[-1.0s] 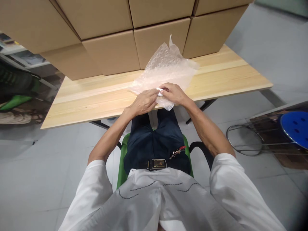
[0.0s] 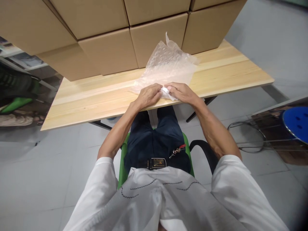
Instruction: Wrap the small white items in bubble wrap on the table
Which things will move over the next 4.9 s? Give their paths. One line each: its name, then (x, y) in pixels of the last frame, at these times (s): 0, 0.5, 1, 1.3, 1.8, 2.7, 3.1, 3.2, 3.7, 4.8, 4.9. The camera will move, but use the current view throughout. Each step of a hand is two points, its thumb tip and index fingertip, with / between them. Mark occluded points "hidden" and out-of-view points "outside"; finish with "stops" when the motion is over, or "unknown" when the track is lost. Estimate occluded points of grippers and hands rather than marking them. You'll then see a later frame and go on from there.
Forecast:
pinkish bubble wrap sheet: (167, 71) (172, 72) (164, 73) (162, 73) (165, 73) (158, 75) (159, 74) (159, 74) (160, 74) (157, 75) (157, 76)
left hand: (159, 93)/(162, 92) (163, 91)/(161, 92) (161, 96)/(164, 89) (158, 98)/(164, 90) (165, 95)/(156, 98) (168, 98)/(167, 89) (164, 98)/(167, 90) (163, 98)/(166, 89) (164, 91)/(165, 84) (160, 89)/(156, 93) (159, 89)/(157, 93)
right hand: (167, 87)/(163, 89) (161, 102)/(156, 104) (164, 99)/(159, 94) (168, 98)/(161, 93) (166, 98)/(165, 91) (164, 81)/(164, 85) (168, 85)/(166, 85) (170, 86)/(166, 85) (167, 94)/(163, 89) (171, 90)/(165, 86) (164, 96)/(158, 92)

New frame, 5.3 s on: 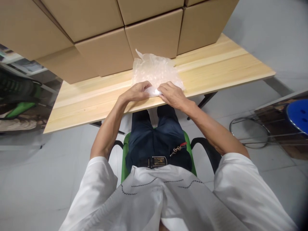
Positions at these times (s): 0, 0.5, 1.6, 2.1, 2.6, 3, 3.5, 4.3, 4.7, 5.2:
pinkish bubble wrap sheet: (154, 76) (150, 80) (155, 78) (155, 78) (155, 84) (152, 82) (145, 74) (148, 87) (147, 88) (145, 82)
left hand: (148, 96)/(149, 91) (130, 92)/(129, 91) (153, 84)/(154, 87) (156, 84)/(155, 85) (151, 79)/(151, 82) (147, 91)/(147, 90) (161, 92)/(153, 79) (150, 73)/(145, 70) (148, 67)/(144, 72) (137, 51)/(141, 68)
right hand: (161, 95)/(155, 93) (160, 95)/(154, 92) (160, 93)/(153, 88) (160, 80)/(157, 80) (156, 92)/(151, 82) (151, 84)/(154, 82) (148, 81)/(154, 85) (143, 72)/(142, 81) (141, 87)/(144, 83) (138, 75)/(141, 67)

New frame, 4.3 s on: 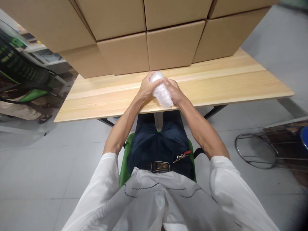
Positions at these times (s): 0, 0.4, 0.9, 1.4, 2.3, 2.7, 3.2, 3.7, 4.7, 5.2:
pinkish bubble wrap sheet: (161, 90) (158, 91) (158, 85) (157, 86) (159, 86) (158, 85) (156, 84) (162, 86) (160, 86) (156, 85)
left hand: (166, 77)/(160, 73) (164, 71)/(158, 75) (156, 55)/(156, 71) (158, 77)/(153, 71) (165, 89)/(158, 76) (165, 92)/(157, 77) (164, 92)/(155, 78) (166, 90)/(156, 76) unknown
right hand: (161, 76)/(156, 84) (153, 89)/(157, 86) (153, 78)/(156, 70) (156, 81)/(158, 75) (156, 83)/(156, 75) (154, 84)/(159, 78) (156, 84)/(158, 76) (164, 75)/(164, 74) (180, 83)/(176, 84) (153, 94)/(151, 84)

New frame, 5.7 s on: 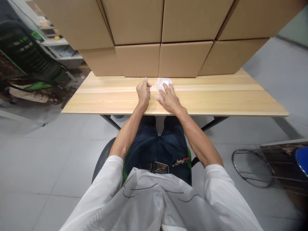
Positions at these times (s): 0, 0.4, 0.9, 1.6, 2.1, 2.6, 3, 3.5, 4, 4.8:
pinkish bubble wrap sheet: (164, 87) (165, 89) (165, 89) (165, 89) (165, 89) (163, 86) (167, 95) (172, 94) (172, 93) (169, 91)
left hand: (143, 70)/(147, 85) (139, 71)/(144, 85) (137, 74)/(140, 87) (137, 75)/(141, 87) (141, 75)/(143, 87) (151, 77)/(148, 87) (164, 88)/(159, 90) (170, 96)/(167, 81) (172, 85)/(165, 74) (163, 89)/(162, 85)
right hand: (159, 99)/(157, 90) (170, 94)/(168, 92) (184, 95)/(183, 103) (182, 98)/(184, 105) (164, 100)/(169, 86) (163, 93)/(161, 86) (167, 91)/(164, 91) (180, 81)/(174, 88) (181, 82)/(177, 88) (182, 94)/(179, 87)

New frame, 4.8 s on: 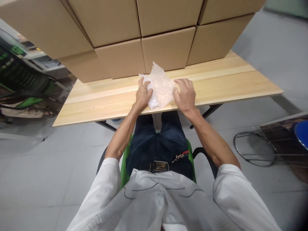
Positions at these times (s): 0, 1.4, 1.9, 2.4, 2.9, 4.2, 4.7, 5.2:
pinkish bubble wrap sheet: (159, 87) (157, 86) (160, 85) (159, 88) (164, 83) (171, 83) (169, 71) (164, 90)
small white rounded item: hidden hidden (148, 103) (139, 95) (144, 95) hidden (158, 78) (158, 93)
left hand: (153, 86)/(151, 82) (143, 97)/(147, 96) (145, 100)/(150, 99) (136, 105)/(142, 101) (141, 107)/(146, 104) (154, 98)/(151, 103) (138, 75)/(134, 82) (140, 86)/(134, 75)
right hand: (172, 89)/(168, 82) (167, 94)/(167, 90) (170, 92)/(170, 89) (177, 91)/(178, 86) (160, 92)/(157, 88) unknown

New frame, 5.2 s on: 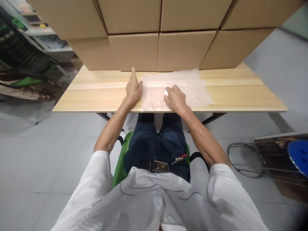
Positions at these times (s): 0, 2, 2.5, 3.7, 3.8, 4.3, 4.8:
pinkish bubble wrap sheet: (173, 90) (169, 86) (174, 86) (181, 85) (182, 85) (177, 85) (163, 83)
small white rounded item: (167, 92) (160, 96) (165, 97) hidden hidden (169, 101) (170, 100)
left hand: (150, 82)/(145, 71) (158, 108)/(158, 109) (168, 109)/(166, 110) (171, 102)/(170, 102) (171, 102)/(171, 101) (162, 105)/(170, 92) (161, 104)/(158, 98)
right hand: (166, 96)/(164, 91) (159, 98)/(153, 93) (163, 98)/(162, 96) (170, 112)/(163, 112) (173, 105)/(165, 103) (172, 106)/(169, 100) (170, 103)/(167, 94)

